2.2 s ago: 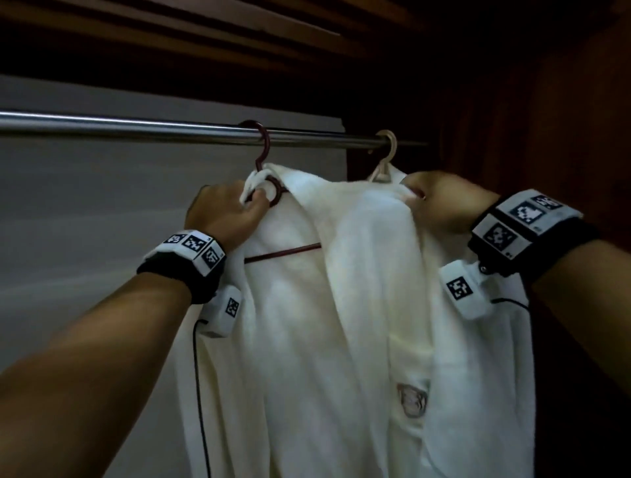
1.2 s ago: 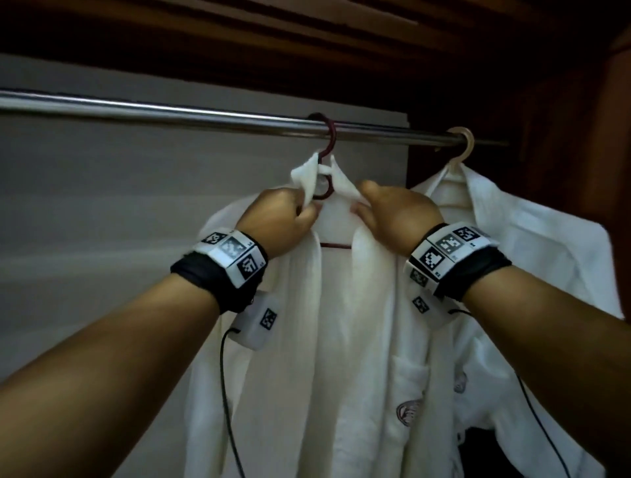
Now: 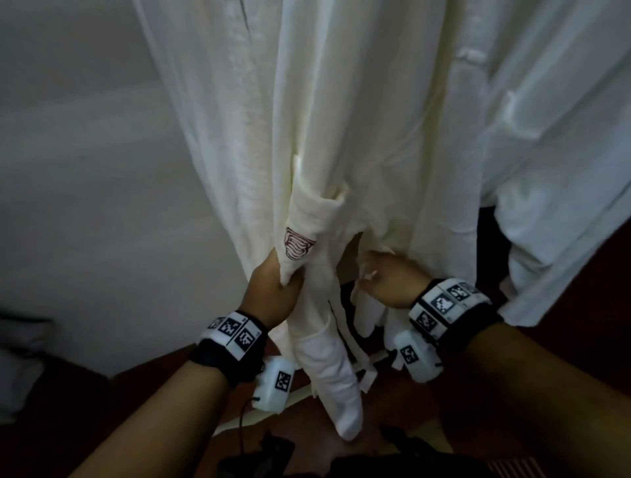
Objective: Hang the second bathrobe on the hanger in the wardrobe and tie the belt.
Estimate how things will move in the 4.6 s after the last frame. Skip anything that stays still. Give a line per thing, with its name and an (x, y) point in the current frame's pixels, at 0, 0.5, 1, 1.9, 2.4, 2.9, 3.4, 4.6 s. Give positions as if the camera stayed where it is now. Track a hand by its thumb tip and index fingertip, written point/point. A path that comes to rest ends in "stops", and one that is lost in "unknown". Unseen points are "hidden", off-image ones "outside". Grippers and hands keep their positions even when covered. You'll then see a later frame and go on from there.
white bathrobe: (311, 177) (268, 198) (334, 198) (315, 178) (299, 178) (310, 195) (307, 179) (254, 206)
white bathrobe belt: (355, 345) (321, 347) (383, 315) (389, 344) (302, 337) (336, 297) (329, 312) (281, 338)
left hand: (297, 267)/(299, 245) (268, 300)/(266, 292) (335, 272)/(326, 274) (311, 257)/(313, 250) (276, 253)/(272, 251) (267, 268)/(237, 230) (291, 302)/(305, 294) (157, 335)/(172, 333)
right hand: (351, 281)/(349, 267) (301, 302)/(304, 303) (373, 322)/(370, 288) (388, 356)/(383, 357) (291, 329)/(296, 319) (318, 311)/(330, 318) (306, 320)/(312, 332) (336, 342)/(324, 339)

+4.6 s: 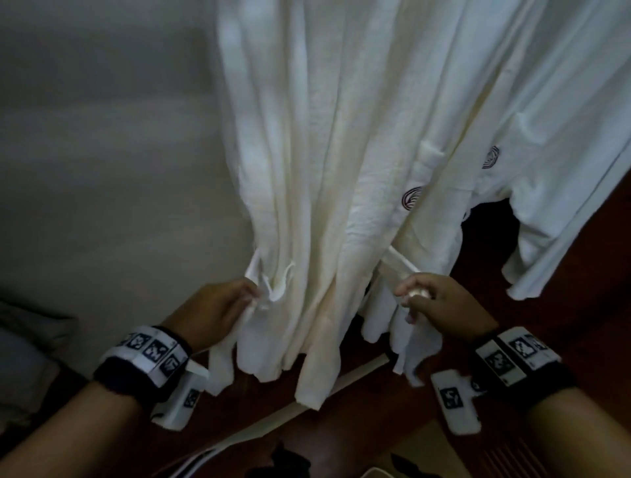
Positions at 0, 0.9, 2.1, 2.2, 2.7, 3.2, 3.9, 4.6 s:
white bathrobe: (340, 187) (426, 258) (369, 226) (366, 223) (314, 198) (321, 228) (346, 195) (354, 128)
white bathrobe belt: (402, 268) outside (382, 427) (362, 403) (307, 383) (288, 403) (337, 293) (321, 244)
left hand: (250, 297)/(260, 297) (418, 456)/outside (341, 396)/(338, 390) (316, 377)/(316, 373) (287, 393)/(287, 386) (257, 392)/(256, 386) (248, 273)/(252, 245) outside
right hand: (407, 298)/(398, 296) (454, 475)/(443, 473) (407, 418)/(396, 356) (435, 410)/(396, 346) (340, 221)/(329, 178) (331, 326)/(325, 331) (419, 291)/(426, 301) outside

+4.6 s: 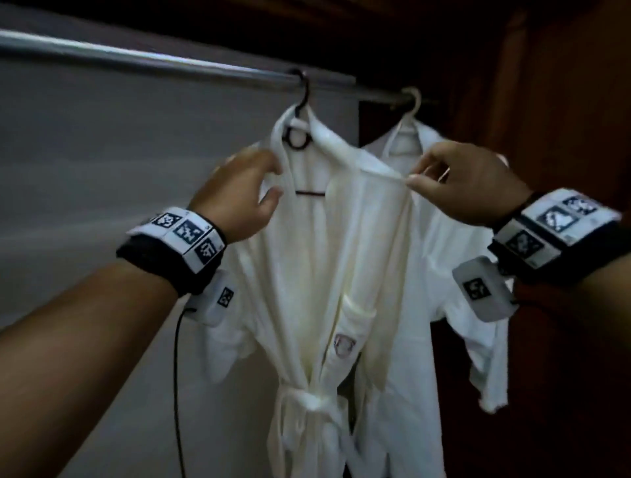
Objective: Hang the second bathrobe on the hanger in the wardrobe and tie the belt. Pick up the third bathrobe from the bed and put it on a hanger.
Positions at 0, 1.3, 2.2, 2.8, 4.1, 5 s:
white bathrobe: (320, 306) (391, 209) hidden hidden hidden hidden
dark red plastic hanger: (298, 141) (375, 141) hidden hidden hidden hidden
left hand: (281, 186)/(280, 170) (393, 94)/(364, 101) outside unknown
right hand: (407, 178)/(415, 179) (415, 105)/(403, 100) unknown

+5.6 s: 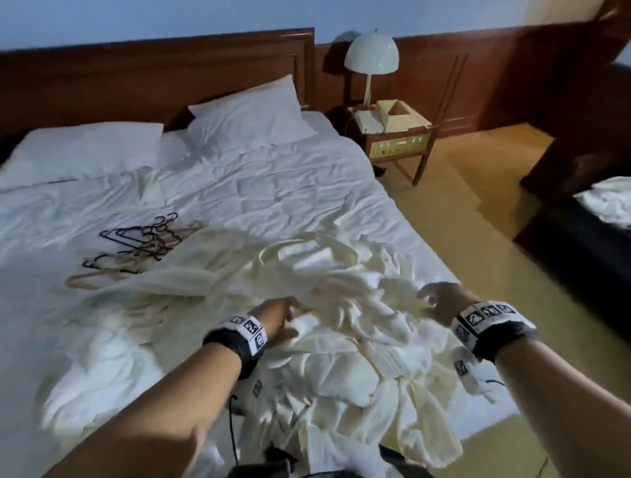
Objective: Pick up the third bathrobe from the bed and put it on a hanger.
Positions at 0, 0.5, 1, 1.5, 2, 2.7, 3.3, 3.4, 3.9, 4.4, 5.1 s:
cream white bathrobe: (350, 330) (305, 302) stops
white bathrobe: (104, 360) (104, 360) (104, 360) (104, 360) (104, 360) (104, 360) (104, 360) (104, 360) (104, 360) (104, 360) (57, 371)
beige plastic hanger: (103, 264) (103, 264) (103, 264) (103, 264) (103, 264) (103, 264) (112, 263) (110, 258) (112, 261) (97, 253) (71, 264)
dark red plastic hanger: (136, 239) (136, 239) (136, 239) (136, 239) (136, 239) (136, 239) (136, 239) (136, 239) (136, 239) (136, 239) (85, 269)
left hand: (298, 331)/(300, 307) (263, 361)/(261, 341) (192, 398)/(188, 380) (66, 465)/(71, 458) (22, 345)/(22, 337) (55, 342)/(55, 332) (46, 363)/(44, 358) (44, 369)/(41, 367) (51, 368)/(51, 364) (46, 392)/(51, 385) (6, 411)/(18, 414)
right hand: (421, 311)/(417, 294) (345, 314)/(344, 284) (270, 345)/(263, 332) (171, 386)/(169, 381) (104, 320)/(107, 315) (120, 325)/(132, 319) (143, 298)/(149, 293) (134, 285)/(143, 282) (137, 294)/(143, 289) (119, 279)/(133, 274) (98, 291)/(110, 304)

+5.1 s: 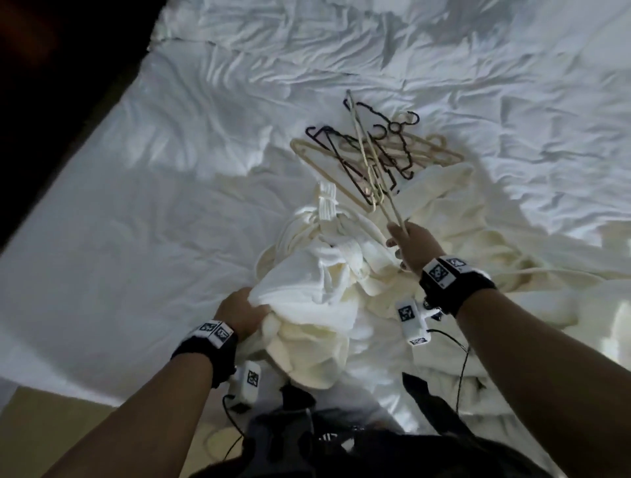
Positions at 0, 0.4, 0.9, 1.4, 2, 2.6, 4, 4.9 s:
white bathrobe: (315, 286) (305, 319) (309, 392) (309, 392) (309, 392) (295, 406) hidden outside
beige plastic hanger: (373, 168) (445, 104) (547, 81) (493, 226) (488, 281) (409, 343) hidden (529, 116)
dark red plastic hanger: (350, 163) (384, 160) (330, 177) (299, 147) (364, 139) stops
left hand: (272, 306)/(264, 297) (279, 281)/(266, 265) (316, 205)/(312, 185) (269, 195)/(268, 194) (268, 317)/(257, 271) (278, 365)/(276, 362) unknown
right hand: (389, 222)/(391, 243) (462, 203)/(446, 216) (598, 289)/(540, 306) (528, 339)/(488, 324) (491, 385)/(494, 373) (415, 441)/(445, 455) outside (333, 358)/(366, 342)

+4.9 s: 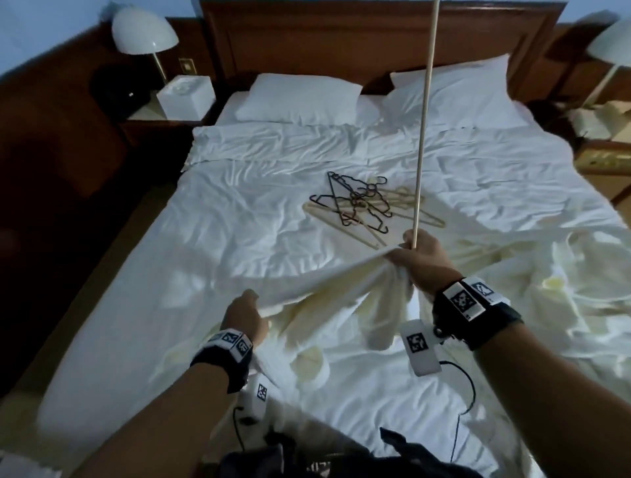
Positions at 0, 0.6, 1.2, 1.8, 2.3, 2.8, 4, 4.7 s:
white bathrobe: (330, 315) (179, 314) (279, 215) (454, 225) (310, 346) (324, 349) (330, 350) (334, 351)
beige plastic hanger: (424, 123) (147, 134) outside outside (322, 89) (291, 133) (327, 291) (323, 307)
left hand: (258, 319)/(257, 300) (140, 211)/(138, 199) (187, 136)/(184, 156) outside (256, 279)/(272, 278) (310, 286)/(299, 275) (283, 251)/(284, 255) (295, 268)/(302, 260)
right hand: (385, 252)/(399, 246) (220, 243)/(239, 224) (357, 19)/outside (626, 85)/outside (346, 252)/(334, 244) (327, 270)/(321, 264) (382, 276)/(412, 287) (370, 295)/(399, 309)

